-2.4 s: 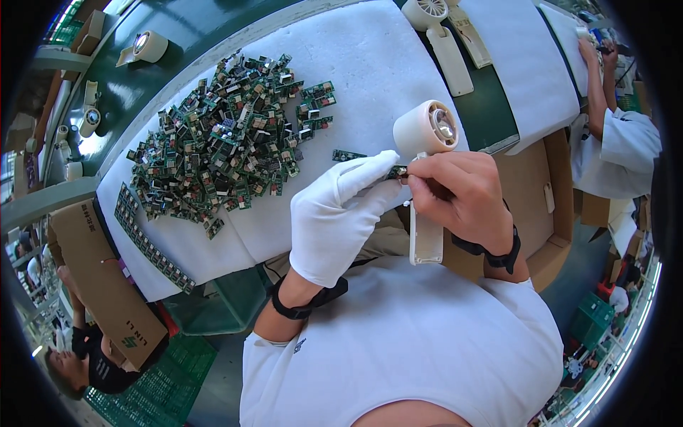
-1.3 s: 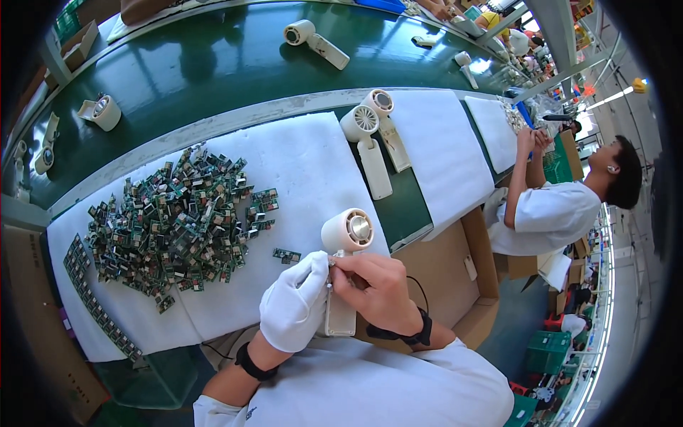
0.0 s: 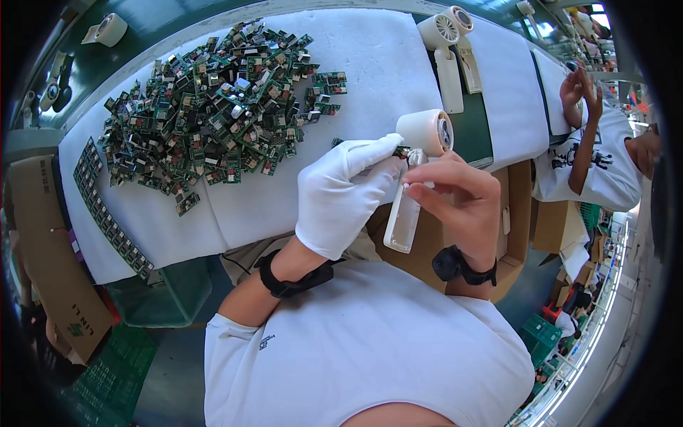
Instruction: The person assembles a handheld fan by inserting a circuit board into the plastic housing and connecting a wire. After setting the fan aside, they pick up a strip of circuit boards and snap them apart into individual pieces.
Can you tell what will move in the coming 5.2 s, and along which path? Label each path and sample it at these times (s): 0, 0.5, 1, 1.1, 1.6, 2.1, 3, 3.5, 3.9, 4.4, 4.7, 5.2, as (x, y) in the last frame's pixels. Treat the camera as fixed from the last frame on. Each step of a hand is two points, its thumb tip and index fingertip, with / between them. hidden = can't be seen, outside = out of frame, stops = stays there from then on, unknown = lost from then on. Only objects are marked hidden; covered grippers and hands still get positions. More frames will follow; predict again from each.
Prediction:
cream handheld fan housing: (414, 171) (418, 176) (420, 177) (420, 175) (419, 169) (417, 168) (415, 166) (408, 161) outside outside stops
cream handheld fan housing: (444, 56) (444, 56) (444, 56) (444, 56) (444, 56) (444, 56) (444, 56) (444, 56) (444, 56) (445, 54) (465, 38) (403, 116)
small green circuit board: (401, 153) (406, 161) (409, 169) (408, 167) (409, 165) (407, 167) (399, 163) (363, 33) outside outside outside hidden
left hand: (387, 168)/(392, 140) (394, 175)/(401, 147) (393, 181)/(405, 155) (393, 180)/(404, 154) (392, 185)/(407, 156) (389, 187)/(406, 150) (385, 185)/(397, 147) (392, 191)/(404, 156) (365, 171)/(378, 141) (359, 179)/(376, 154) (357, 174)/(378, 151) (371, 196)/(392, 174)
right hand: (411, 195)/(411, 176) (420, 174)/(431, 144) (422, 174)/(428, 149) (421, 173)/(427, 147) (408, 180)/(430, 152) (410, 176)/(432, 156) (400, 174)/(420, 163) (435, 128)/(446, 93) outside (424, 35)/(420, 13) (463, 30)/(452, 4) (420, 108)/(429, 59)

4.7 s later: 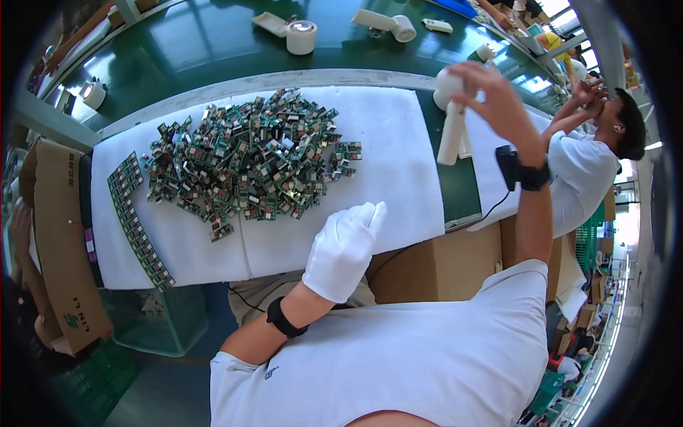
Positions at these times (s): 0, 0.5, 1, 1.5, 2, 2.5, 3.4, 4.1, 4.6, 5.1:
cream handheld fan housing: (454, 110) (402, 175) (413, 188) (397, 183) (402, 183) (397, 188) (394, 209) stops
small green circuit board: hidden hidden hidden hidden (374, 203) (367, 200) (381, 220) stops
left hand: (364, 224)/(382, 205) (375, 242)/(393, 221) (386, 254)/(410, 238) (386, 264)/(407, 247) (365, 218)/(372, 193) (364, 214)/(365, 187) (376, 232)/(382, 209) stops
right hand: (454, 101)/(446, 78) (417, 170)/(426, 129) (415, 215)/(407, 193) (385, 208)/(384, 195) (378, 205)/(380, 196) (384, 206)/(384, 199) (392, 224)/(393, 216) (388, 227)/(389, 220) (403, 224)/(400, 200) (405, 228)/(396, 214)

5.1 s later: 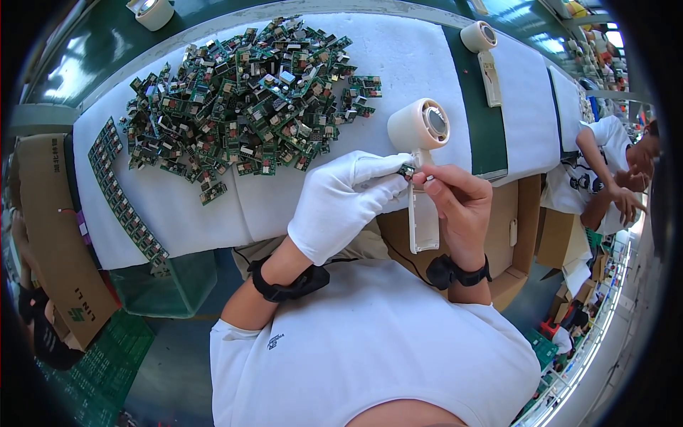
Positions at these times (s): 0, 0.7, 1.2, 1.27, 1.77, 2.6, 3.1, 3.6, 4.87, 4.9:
cream handheld fan housing: (422, 164) (398, 206) (423, 203) (425, 202) (425, 210) (420, 211) (424, 162) hidden outside outside
small green circuit board: (406, 171) hidden hidden hidden hidden hidden hidden hidden outside outside
left hand: (398, 185)/(404, 159) (424, 168)/(426, 151) (427, 152)/(425, 144) (427, 152)/(423, 146) (427, 160)/(427, 153) (430, 165)/(421, 159) (395, 136)/(380, 131) (390, 140)/(377, 133) (356, 173)/(381, 148) (357, 172)/(382, 148)
right hand: (430, 184)/(421, 167) (455, 154)/(456, 133) (439, 145)/(448, 122) (440, 144)/(448, 121) (439, 159)/(445, 132) (439, 146)/(453, 131) (448, 123)/(459, 76) unknown

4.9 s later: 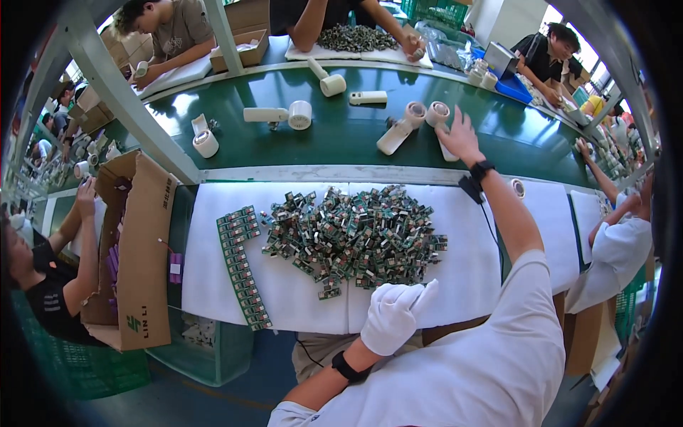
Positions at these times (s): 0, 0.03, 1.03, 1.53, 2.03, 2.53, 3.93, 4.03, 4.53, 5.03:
cream handheld fan housing: (442, 127) (442, 127) (434, 133) (481, 279) (464, 290) (463, 288) (461, 298) stops
small green circuit board: hidden hidden hidden hidden (447, 322) (446, 332) (443, 301) (444, 303) (445, 310) (444, 304)
left hand: (416, 299)/(435, 283) (417, 299)/(436, 283) (420, 295)/(432, 283) (417, 301)/(432, 292) (435, 323)/(450, 310) (435, 336)/(453, 325) (434, 308)/(443, 288) (435, 311)/(445, 290) (439, 318)/(448, 300) (439, 313)/(448, 294)
right hand: (438, 122)/(454, 103) (441, 128)/(456, 108) (441, 144)/(443, 153) (480, 302)/(480, 306) (456, 308)/(454, 297) (451, 305)/(452, 293) (454, 306)/(459, 294) (455, 308)/(461, 296) stops

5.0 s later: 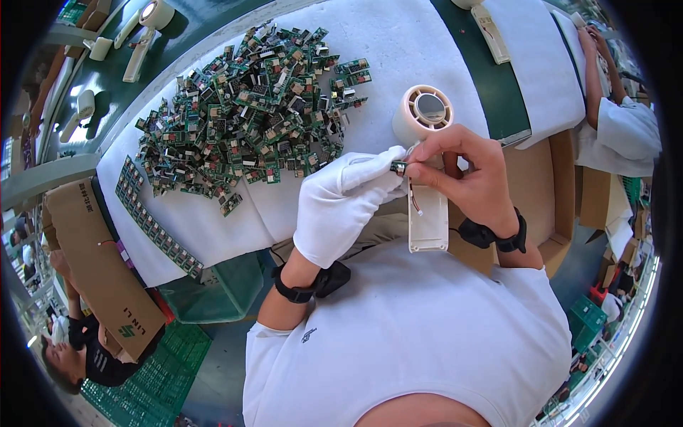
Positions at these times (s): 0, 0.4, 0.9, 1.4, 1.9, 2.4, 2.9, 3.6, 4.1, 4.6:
cream handheld fan housing: (426, 158) (422, 166) (413, 146) (375, 144) (330, 155) (316, 170) (324, 168) (328, 171) (337, 157) (345, 148)
small green circuit board: (398, 168) (398, 176) (383, 153) (339, 161) (293, 185) (280, 212) (284, 213) (291, 212) (299, 196) (308, 164)
left hand: (394, 182)/(400, 150) (394, 192)/(397, 162) (390, 171)/(389, 146) (358, 167)/(356, 146) (322, 185)/(317, 164) (320, 202)/(309, 180) (322, 202)/(306, 182) (342, 199)/(323, 177) (349, 187)/(325, 166) (347, 170)/(333, 146)
right hand: (415, 175)/(423, 158) (422, 215)/(417, 210) (403, 175)/(407, 164) (404, 174)/(409, 160) (413, 189)/(418, 178) (415, 198)/(422, 184) (432, 196)/(434, 175) (419, 199)/(418, 177) (417, 184)/(419, 159) (407, 155)/(410, 127)

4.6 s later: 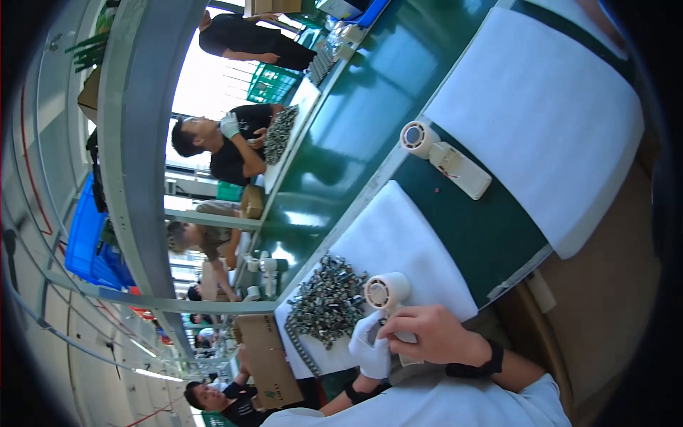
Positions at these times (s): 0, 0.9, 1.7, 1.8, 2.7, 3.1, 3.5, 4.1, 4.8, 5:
cream handheld fan housing: (395, 312) (419, 303) (427, 301) (427, 302) (404, 304) (329, 190) (310, 212) stops
cream handheld fan housing: (441, 156) (441, 156) (441, 156) (441, 156) (441, 156) (441, 156) (451, 150) (404, 293) (417, 291) (426, 289)
small green circuit board: (382, 321) (406, 310) (416, 311) (418, 313) (353, 222) (323, 182) (323, 219) stops
left hand: (385, 328)/(378, 314) (397, 321)/(390, 305) (405, 322)/(397, 303) (406, 323)/(401, 305) (410, 328)/(398, 314) (375, 307)/(366, 292) (377, 309)/(371, 293) (395, 332)/(390, 316) (422, 353)/(422, 344) (414, 342)/(409, 329)
right hand: (401, 322)/(394, 305) (410, 334)/(401, 318) (425, 332)/(418, 311) (425, 330)/(419, 309) (400, 321)/(388, 294) (362, 165)/(368, 138) (438, 146)/(429, 117) (415, 277)/(412, 250) (412, 309)/(409, 297) (422, 308)/(420, 295)

